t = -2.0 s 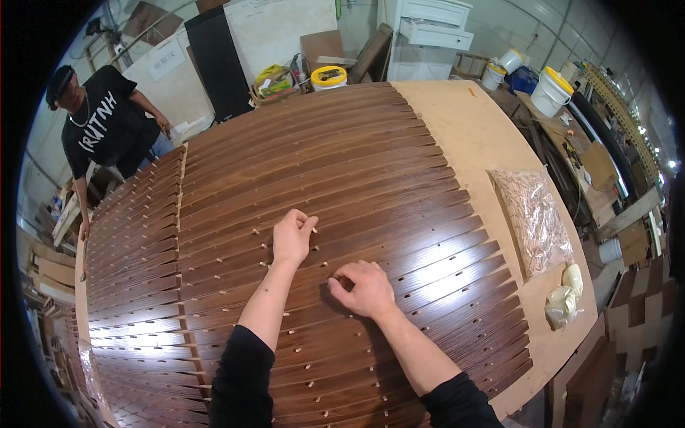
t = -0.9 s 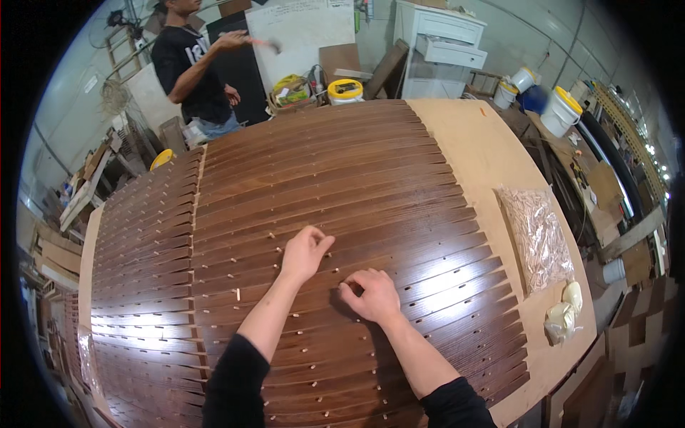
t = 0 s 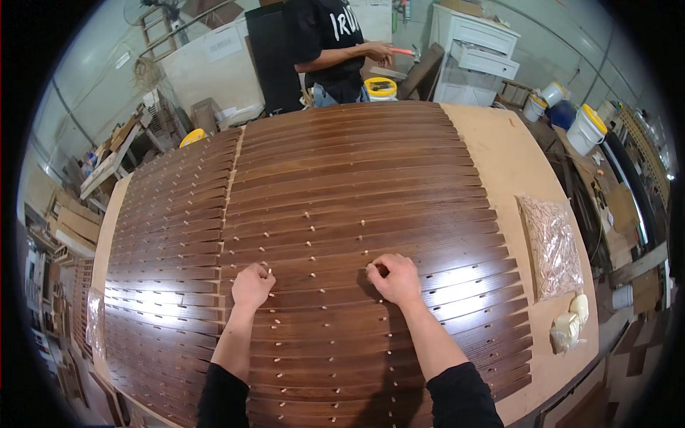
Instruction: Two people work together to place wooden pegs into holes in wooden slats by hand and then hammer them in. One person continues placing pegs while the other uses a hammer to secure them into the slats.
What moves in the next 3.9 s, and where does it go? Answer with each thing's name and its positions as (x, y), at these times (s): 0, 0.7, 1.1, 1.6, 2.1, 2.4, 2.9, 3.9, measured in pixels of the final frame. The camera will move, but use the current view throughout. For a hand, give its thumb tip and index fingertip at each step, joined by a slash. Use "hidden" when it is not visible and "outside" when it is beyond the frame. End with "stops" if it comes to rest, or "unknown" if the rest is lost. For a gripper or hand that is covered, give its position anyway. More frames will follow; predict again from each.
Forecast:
small wooden peg: (269, 271) (368, 315) (402, 303) (449, 268) (421, 260) hidden hidden hidden
small wooden peg: hidden hidden (353, 320) (362, 327) (363, 319) (375, 313) (374, 306) (413, 237)
left hand: (269, 275)/(264, 279) (354, 313)/(362, 309) (350, 321)/(353, 304) (364, 325)/(362, 316) (363, 325)/(361, 317) (372, 318)/(373, 311) (375, 310)/(376, 310) (409, 335)/(400, 307)
right hand: (371, 267)/(377, 268) (372, 320)/(370, 313) (409, 303)/(406, 300) (455, 264)/(459, 263) (425, 262)/(431, 262) (423, 261)/(429, 258) (378, 311)/(377, 302) (419, 242)/(418, 239)

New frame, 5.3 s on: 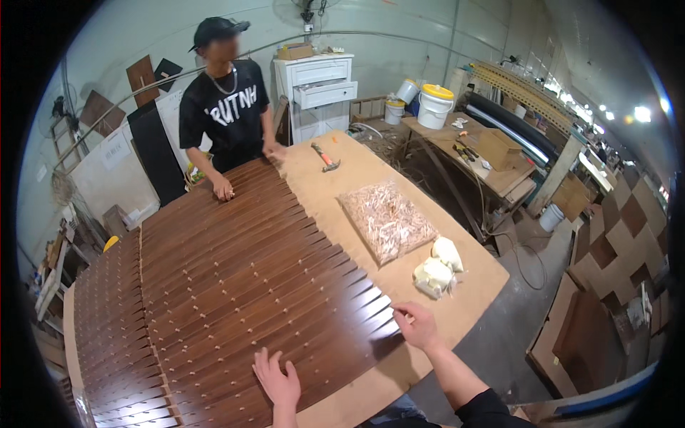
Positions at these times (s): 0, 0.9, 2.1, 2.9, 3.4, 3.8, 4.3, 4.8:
left hand: (290, 366)/(279, 355) (321, 366)/(310, 360) (328, 352)/(320, 347) (364, 302)/(373, 295) (386, 292)/(396, 291) (334, 289)/(341, 287) (292, 325)/(304, 321) (291, 333)/(298, 326)
right hand: (396, 313)/(395, 307) (370, 215)/(373, 212) (391, 194)/(392, 195) (307, 343)/(310, 341) (312, 337)/(313, 338) (290, 331)/(286, 323) (301, 328)/(296, 325) (324, 274)/(326, 274)

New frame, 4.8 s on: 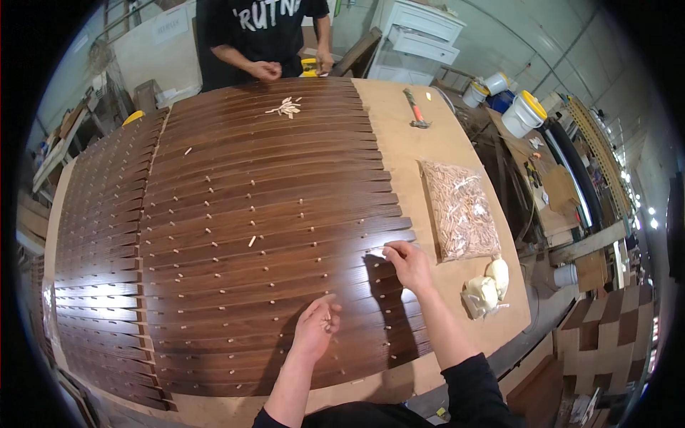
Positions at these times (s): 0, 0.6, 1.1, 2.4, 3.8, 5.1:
handful of wooden pegs: (326, 322) (296, 311) (276, 301) (272, 309) (319, 303) hidden
left hand: (325, 304)/(335, 298) (297, 301)/(300, 291) (272, 280)/(278, 276) (267, 292)/(278, 286) (317, 289)/(322, 278) (332, 277)/(334, 283)
right hand: (387, 250)/(388, 249) (353, 211)/(360, 208) (270, 245)/(263, 239) (303, 188)/(306, 187) (355, 194)/(354, 191) (376, 383)/(368, 376)

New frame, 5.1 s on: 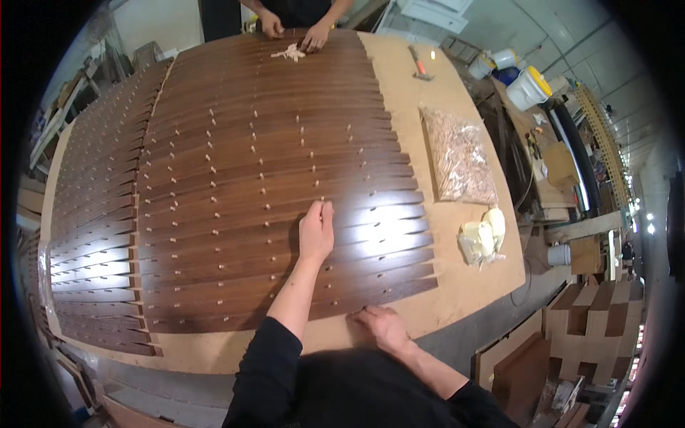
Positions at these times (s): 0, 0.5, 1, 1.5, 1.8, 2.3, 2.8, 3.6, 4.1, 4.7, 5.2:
left hand: (328, 204)/(329, 213) (333, 213)/(332, 218) (333, 212)/(333, 215) (335, 218)/(336, 224) (334, 223)/(336, 226) (328, 218)/(331, 225) (292, 144)/(301, 144) (274, 121)/(277, 117) (274, 117)/(279, 117) (289, 111)/(294, 113) (286, 117)/(285, 115)
right hand: (368, 325)/(359, 316) (365, 330)/(359, 324) (365, 301)/(365, 293) (360, 121)/(364, 122) (349, 119)/(354, 121) (343, 122)/(347, 118) (310, 158)/(301, 146) (312, 109)/(313, 105) (308, 112)/(312, 111) (297, 112)/(295, 110) (303, 102)/(310, 101)

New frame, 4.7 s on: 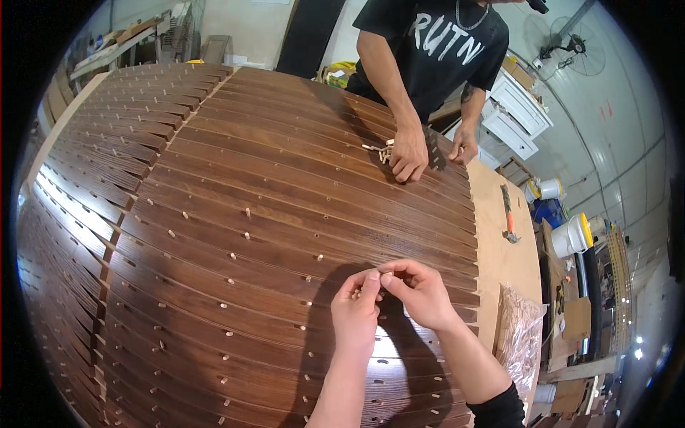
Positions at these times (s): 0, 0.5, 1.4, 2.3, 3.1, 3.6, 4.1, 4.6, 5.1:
handful of wooden pegs: (359, 293) (357, 291) (352, 285) (336, 290) (310, 291) (313, 293) (316, 294) (318, 295) (329, 293)
small wooden peg: (380, 275) (384, 253) (383, 253) (383, 253) hidden hidden hidden hidden hidden
small wooden peg: hidden hidden (368, 280) (385, 237) hidden hidden hidden hidden hidden
small wooden peg: hidden hidden hidden hidden hidden (313, 273) (333, 260) (329, 217) (328, 216)
left hand: (373, 273)/(378, 273) (365, 279)/(359, 262) (356, 273)/(360, 267) (338, 280)/(339, 264) (284, 278)/(294, 273) (299, 273)/(306, 266) (326, 268)/(327, 266) (330, 269)/(328, 261) (337, 268)/(334, 259)
right hand: (384, 279)/(380, 269) (390, 251)/(397, 250) (368, 289)/(363, 278) (392, 239)/(393, 233) (332, 235)/(334, 229) (318, 237)/(330, 236) (336, 263)/(331, 259) (334, 214)/(339, 212) (347, 237)/(341, 235)

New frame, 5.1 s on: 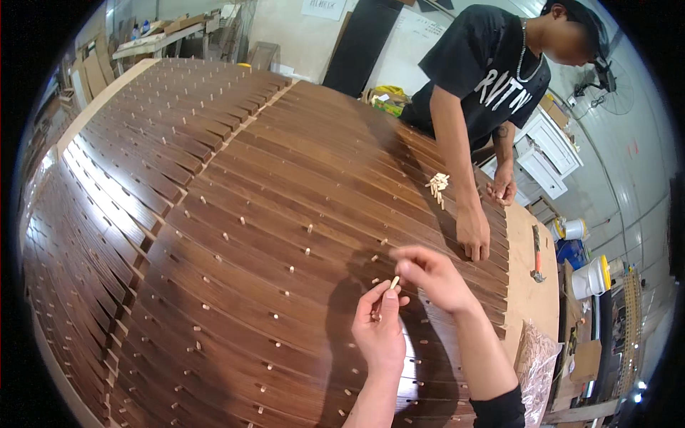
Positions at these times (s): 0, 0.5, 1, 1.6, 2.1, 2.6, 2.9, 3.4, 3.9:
handful of wooden pegs: (376, 315) (391, 319) (394, 323) (400, 323) (400, 323) hidden hidden hidden hidden
small wooden peg: (394, 282) (385, 224) (378, 224) (386, 225) stops
small wooden peg: hidden hidden hidden hidden (428, 317) (436, 247) stops
left hand: (388, 292)/(384, 283) (388, 295)/(388, 288) (388, 297)/(393, 291) (405, 313)/(404, 291) (402, 313)/(400, 293) (403, 307)/(398, 295) (403, 306)/(398, 294) (404, 304)/(397, 292) (400, 294)/(412, 279)
right hand: (400, 264)/(393, 261) (393, 221)/(396, 220) (380, 228)/(389, 223) (409, 325)/(407, 311) (424, 328)/(418, 312) (436, 244)/(441, 246) (435, 249)/(442, 250) (439, 263)/(438, 257) (412, 332)/(416, 316)

